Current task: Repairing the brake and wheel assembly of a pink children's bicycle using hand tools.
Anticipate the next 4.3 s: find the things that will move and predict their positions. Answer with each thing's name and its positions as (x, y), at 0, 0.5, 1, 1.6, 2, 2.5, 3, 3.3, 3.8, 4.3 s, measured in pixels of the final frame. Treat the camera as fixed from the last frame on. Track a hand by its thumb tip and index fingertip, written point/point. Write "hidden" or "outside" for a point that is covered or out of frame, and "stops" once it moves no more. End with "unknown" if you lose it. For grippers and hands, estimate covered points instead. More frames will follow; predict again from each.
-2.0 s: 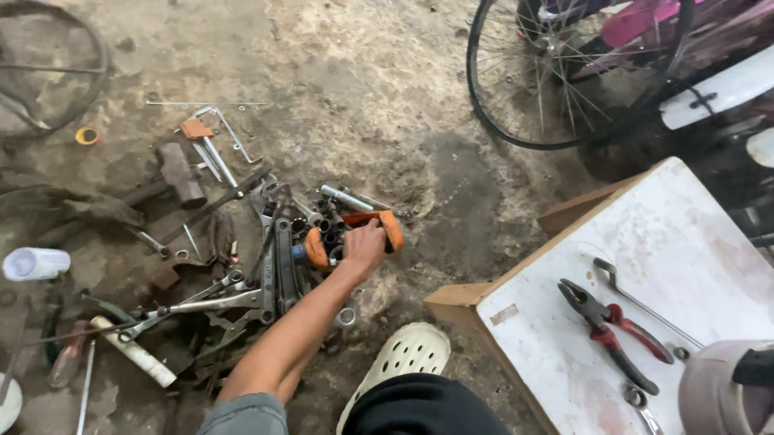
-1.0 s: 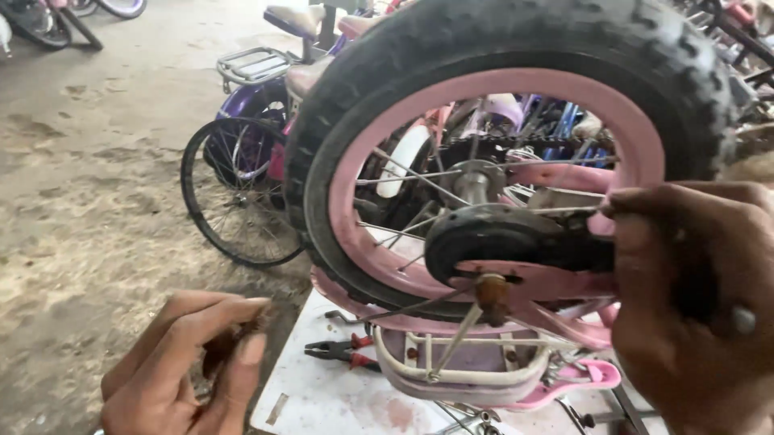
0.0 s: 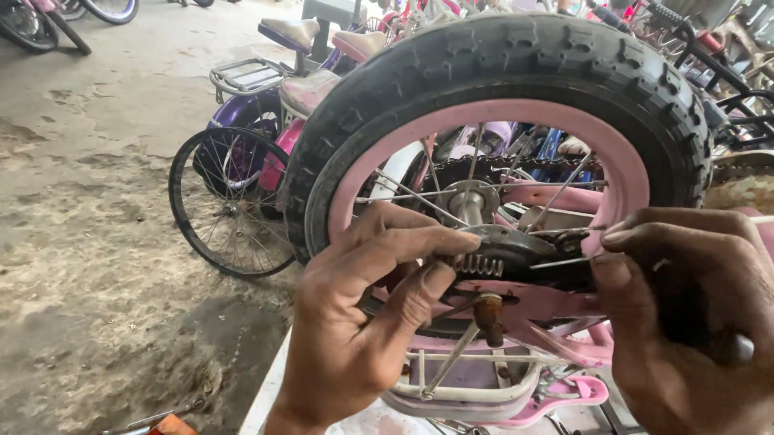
rusty coil spring: (479, 265) (498, 269) (520, 270) (604, 259) (632, 259) (664, 222) hidden hidden hidden hidden
thin steel brake cable: (562, 262) (553, 262) (574, 258) (592, 248) (605, 240) (624, 228) hidden hidden hidden (572, 195)
left hand: (454, 269)/(470, 244) (466, 272)/(472, 248) (513, 282)/(508, 246) (590, 281)/(577, 256) (609, 282)/(619, 240) (669, 191)/(650, 178) (643, 182)/(606, 178) (604, 196)/(574, 186) (639, 189)/(600, 163) (554, 254)/(557, 177)
right hand: (605, 250)/(633, 237) (601, 248)/(622, 238) (599, 245)/(624, 238) (633, 244)/(639, 223) (643, 254)/(660, 223) (665, 229)/(676, 217) (644, 192)/(644, 192) (637, 172)/(631, 180) (637, 218)/(634, 202) (646, 221)/(624, 195)

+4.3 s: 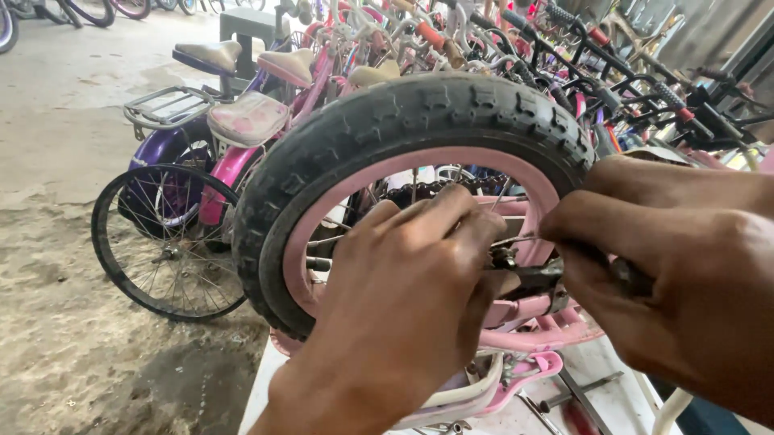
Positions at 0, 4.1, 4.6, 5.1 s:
left hand: (506, 296)/(499, 231) (480, 235)/(465, 235) (492, 237)/(472, 244) (475, 226)/(475, 204)

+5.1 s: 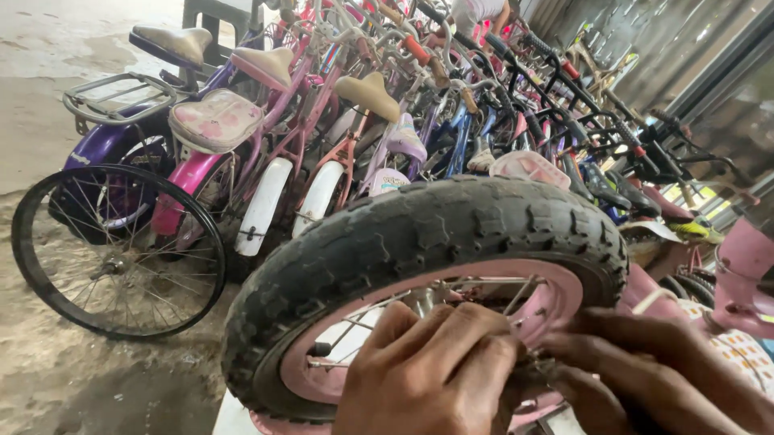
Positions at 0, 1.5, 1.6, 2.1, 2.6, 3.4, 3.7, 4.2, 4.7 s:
rusty coil spring: hidden (581, 364) (583, 366) (580, 369) (562, 351) (590, 359) (600, 364) (611, 377) (599, 380)
thin steel brake cable: hidden (542, 367) (544, 367) (540, 368) (533, 348) (555, 356) (559, 361) (569, 374) (558, 378)
left hand: (502, 371)/(505, 349) (532, 376)/(552, 358) (531, 376)/(552, 359) (530, 382)/(550, 362) (532, 366)/(532, 352) (560, 372)/(566, 358) (566, 380)/(571, 367) (564, 398)/(582, 373) (527, 402)/(574, 368)
right hand: (577, 369)/(592, 343) (529, 374)/(564, 381) (531, 372)/(565, 380) (552, 404)/(563, 400) outside outside outside outside (542, 374)/(578, 372)

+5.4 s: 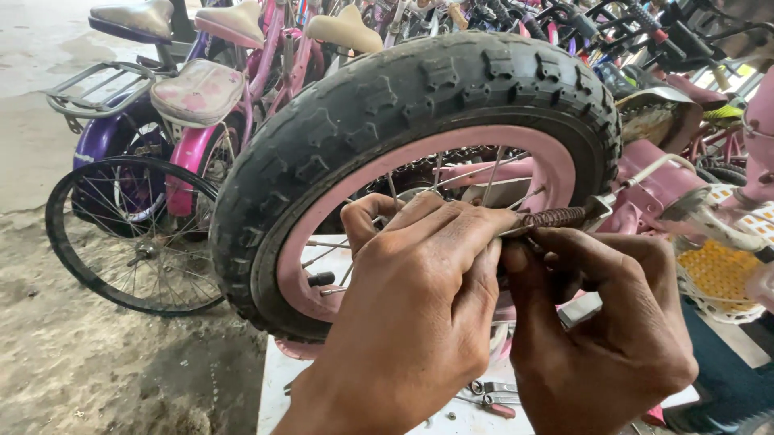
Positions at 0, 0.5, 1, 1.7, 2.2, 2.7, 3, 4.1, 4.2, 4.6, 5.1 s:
rusty coil spring: (554, 219) (569, 219) (589, 208) (594, 220) (592, 225) (586, 222) (589, 227) (579, 231) (576, 233) (586, 232) (587, 232)
thin steel brake cable: (510, 231) (519, 229) (542, 217) (545, 225) (545, 232) (543, 228) (540, 230) (546, 236) (545, 238) (533, 238) (526, 239)
left hand: (495, 252)/(518, 224) (521, 258)/(533, 230) (550, 258)/(559, 216) (550, 250)/(557, 215) (551, 246)/(564, 217) (552, 245)/(566, 207) (551, 247)/(563, 216) (536, 250)/(563, 218) (534, 250)/(561, 217) (541, 253)/(558, 224) (546, 256)/(551, 226)
right hand: (520, 243)/(550, 225) (552, 240)/(559, 213) (567, 236)/(570, 205) (585, 246)/(582, 218) (572, 242)/(576, 219) (567, 240)/(569, 216) (568, 251)/(573, 227) (559, 255)/(563, 229) (559, 255)/(560, 227) (560, 245)/(569, 227) (561, 255)/(568, 227)

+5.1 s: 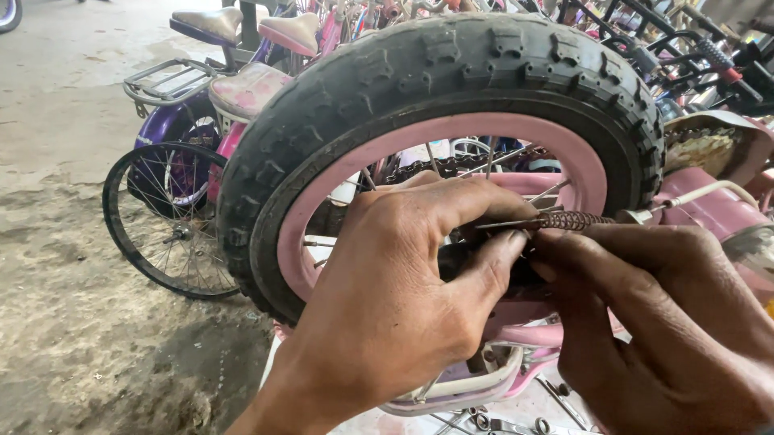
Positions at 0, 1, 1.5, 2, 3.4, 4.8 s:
rusty coil spring: (572, 221) (591, 225) (620, 224) hidden hidden hidden
thin steel brake cable: (505, 224) (513, 218) (537, 213) (532, 216) (532, 248) (538, 242)
small cable clamp bolt: hidden (539, 223) (558, 221) (519, 222) (520, 253) (529, 237)
left hand: (523, 243)/(535, 214) (523, 241)/(547, 198) (532, 227)/(550, 196) (512, 222)/(536, 191) (522, 266)/(543, 233) (527, 245)/(547, 225)
right hand: (553, 256)/(557, 220) (584, 267)/(586, 257) (587, 269)/(592, 259) (565, 214)/(576, 206) (571, 236)/(579, 230) (579, 235)/(589, 229)

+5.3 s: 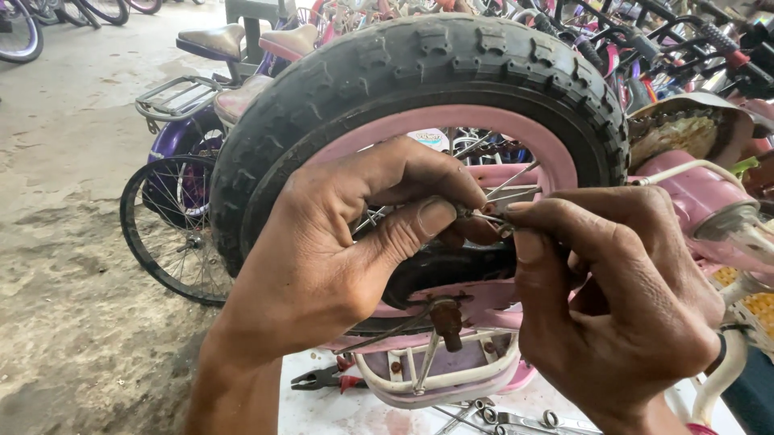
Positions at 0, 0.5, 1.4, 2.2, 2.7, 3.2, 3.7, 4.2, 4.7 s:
rusty coil spring: hidden hidden hidden hidden hidden (541, 204) (562, 209) hidden hidden
thin steel brake cable: (486, 217) (485, 223) (492, 221) hidden hidden (516, 199) (549, 202) hidden hidden
small cable clamp bolt: (463, 211) (477, 219) (478, 208) (491, 204) (509, 206) (526, 208) (543, 210) (539, 225) hidden
left hand: (458, 212)/(479, 203) (470, 224)/(492, 207) (470, 214)/(486, 196) (490, 223)/(504, 189) (502, 214)/(504, 188) (502, 216)/(502, 198) (526, 223)/(529, 196) (523, 229)/(548, 199) (525, 236)/(559, 205)
right hand: (529, 217)/(536, 200) (527, 215)/(534, 207) (531, 214)/(537, 205) (525, 219)/(528, 209) (537, 209)/(536, 194) (570, 190)/(571, 164) (550, 217)/(561, 175) (567, 228)/(569, 199) (569, 224)/(574, 190)

